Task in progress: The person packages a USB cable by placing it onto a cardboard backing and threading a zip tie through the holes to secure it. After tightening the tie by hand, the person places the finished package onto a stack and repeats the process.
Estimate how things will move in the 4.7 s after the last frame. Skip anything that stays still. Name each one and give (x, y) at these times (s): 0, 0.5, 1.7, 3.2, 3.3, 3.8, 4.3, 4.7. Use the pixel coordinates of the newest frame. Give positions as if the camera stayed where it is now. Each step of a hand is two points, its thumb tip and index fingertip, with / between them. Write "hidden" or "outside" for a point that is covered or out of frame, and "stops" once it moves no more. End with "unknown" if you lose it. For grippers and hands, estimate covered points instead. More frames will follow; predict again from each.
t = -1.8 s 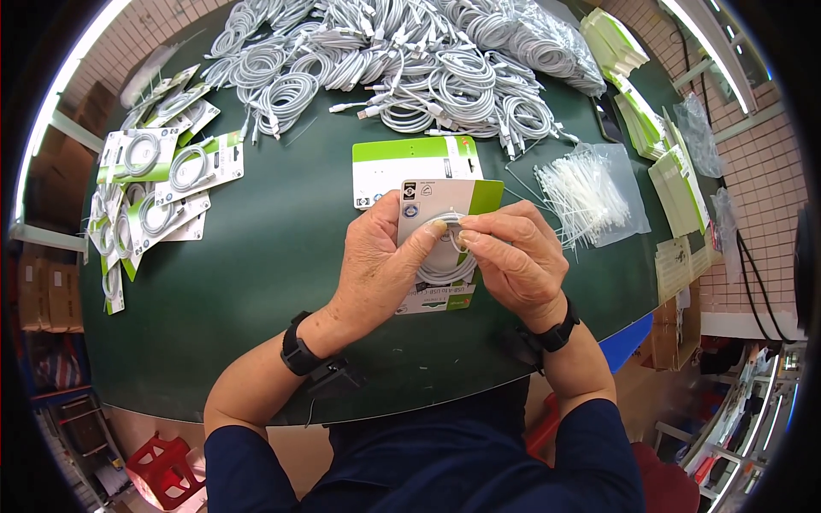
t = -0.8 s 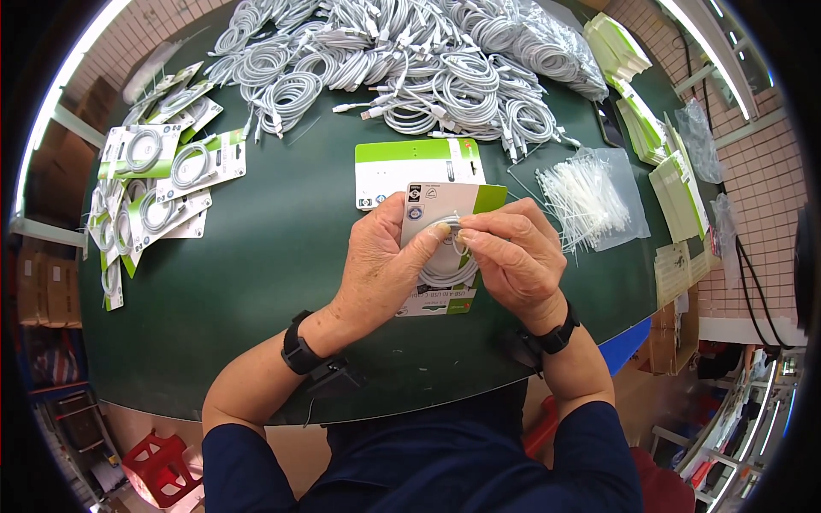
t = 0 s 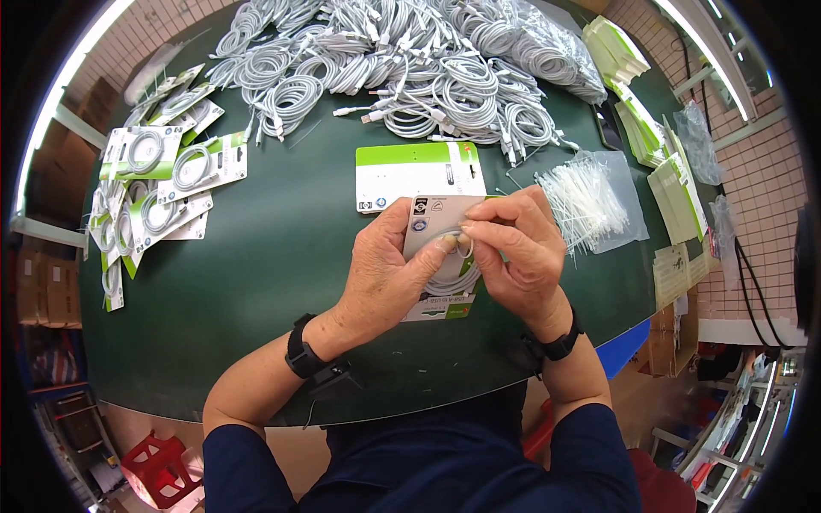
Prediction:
green and white backing card with coiled cable: (446, 259) (465, 259) (515, 346) (423, 231) (428, 230) (452, 203) (433, 216) (425, 212)
white zip tie: (463, 246) (475, 250) (538, 305) hidden hidden hidden hidden hidden
left hand: (449, 241)/(445, 214) (454, 248)/(454, 218) (497, 343)/(511, 311) (424, 195)/(408, 170) (425, 195)/(405, 164) (445, 240)/(450, 228) (414, 236)/(422, 206) (396, 210)/(364, 165)
right hand: (472, 232)/(473, 224) (510, 190)/(507, 182) (498, 165)/(499, 174) (451, 220)/(446, 197) (453, 221)/(448, 200) (474, 193)/(467, 181) (430, 187)/(429, 175) (423, 181)/(416, 169)

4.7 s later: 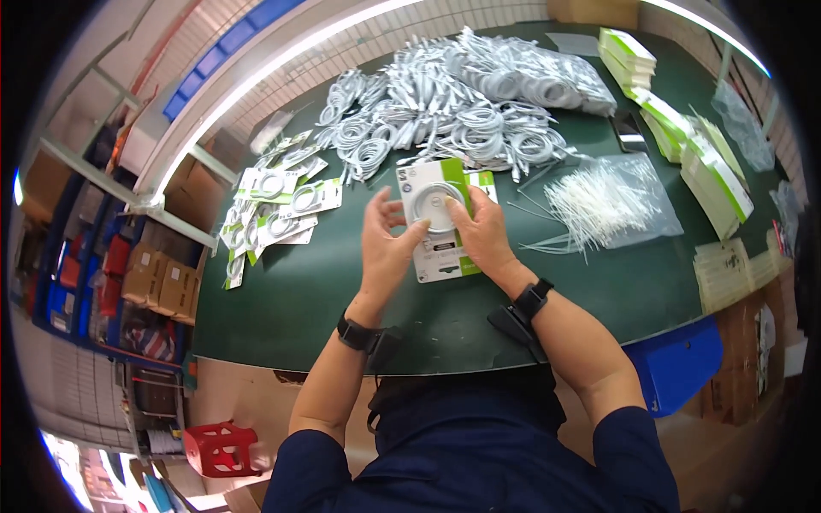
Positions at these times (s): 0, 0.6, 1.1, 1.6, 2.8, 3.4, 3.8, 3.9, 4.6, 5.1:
green and white backing card with coiled cable: (439, 218) (420, 224) (277, 189) stops
coiled white USB cable: hidden hidden hidden hidden (360, 134) (474, 181) (477, 184) (480, 182) (498, 183) (482, 194)
left hand: (426, 220)/(408, 194) (419, 228)/(419, 213) (272, 186)/(269, 187) (345, 180)/(344, 174) (362, 144)/(362, 132) (457, 191)/(470, 174) (491, 226)/(493, 183) (493, 231)/(495, 181) (478, 211)/(508, 215) (438, 202)/(475, 201)
right hand: (449, 203)/(451, 197) (473, 219)/(467, 204) (471, 240)/(465, 232) (466, 247)/(460, 242) (462, 255)/(457, 251) (472, 225)/(476, 200) (482, 209)/(476, 204) (488, 207)/(480, 201) (521, 191)/(507, 179) (500, 204)/(488, 197)

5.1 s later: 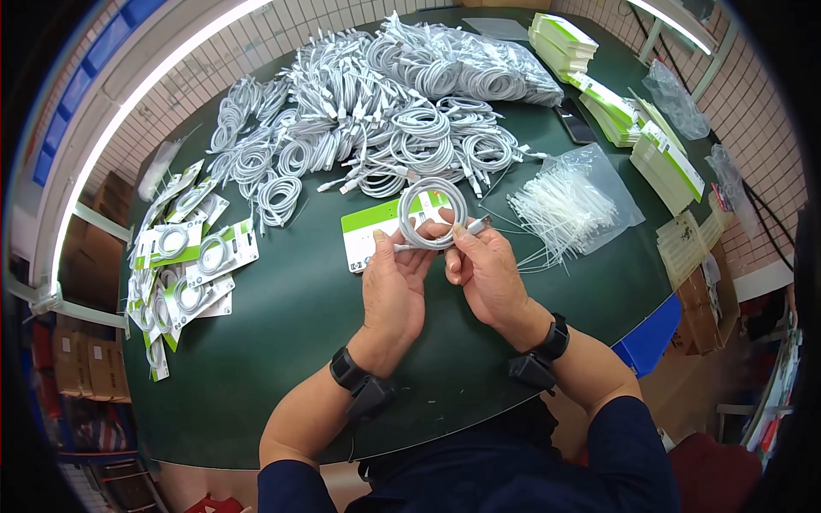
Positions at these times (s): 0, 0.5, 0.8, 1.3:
coiled white USB cable: (431, 213) (407, 233) (422, 234) (399, 282)
left hand: (376, 232)/(419, 220) (349, 238)/(390, 230) (366, 240)/(407, 228) (347, 256)/(388, 244)
right hand: (459, 224)/(438, 215) (445, 232)/(424, 224) (451, 229)/(431, 223) (423, 260)/(401, 274)

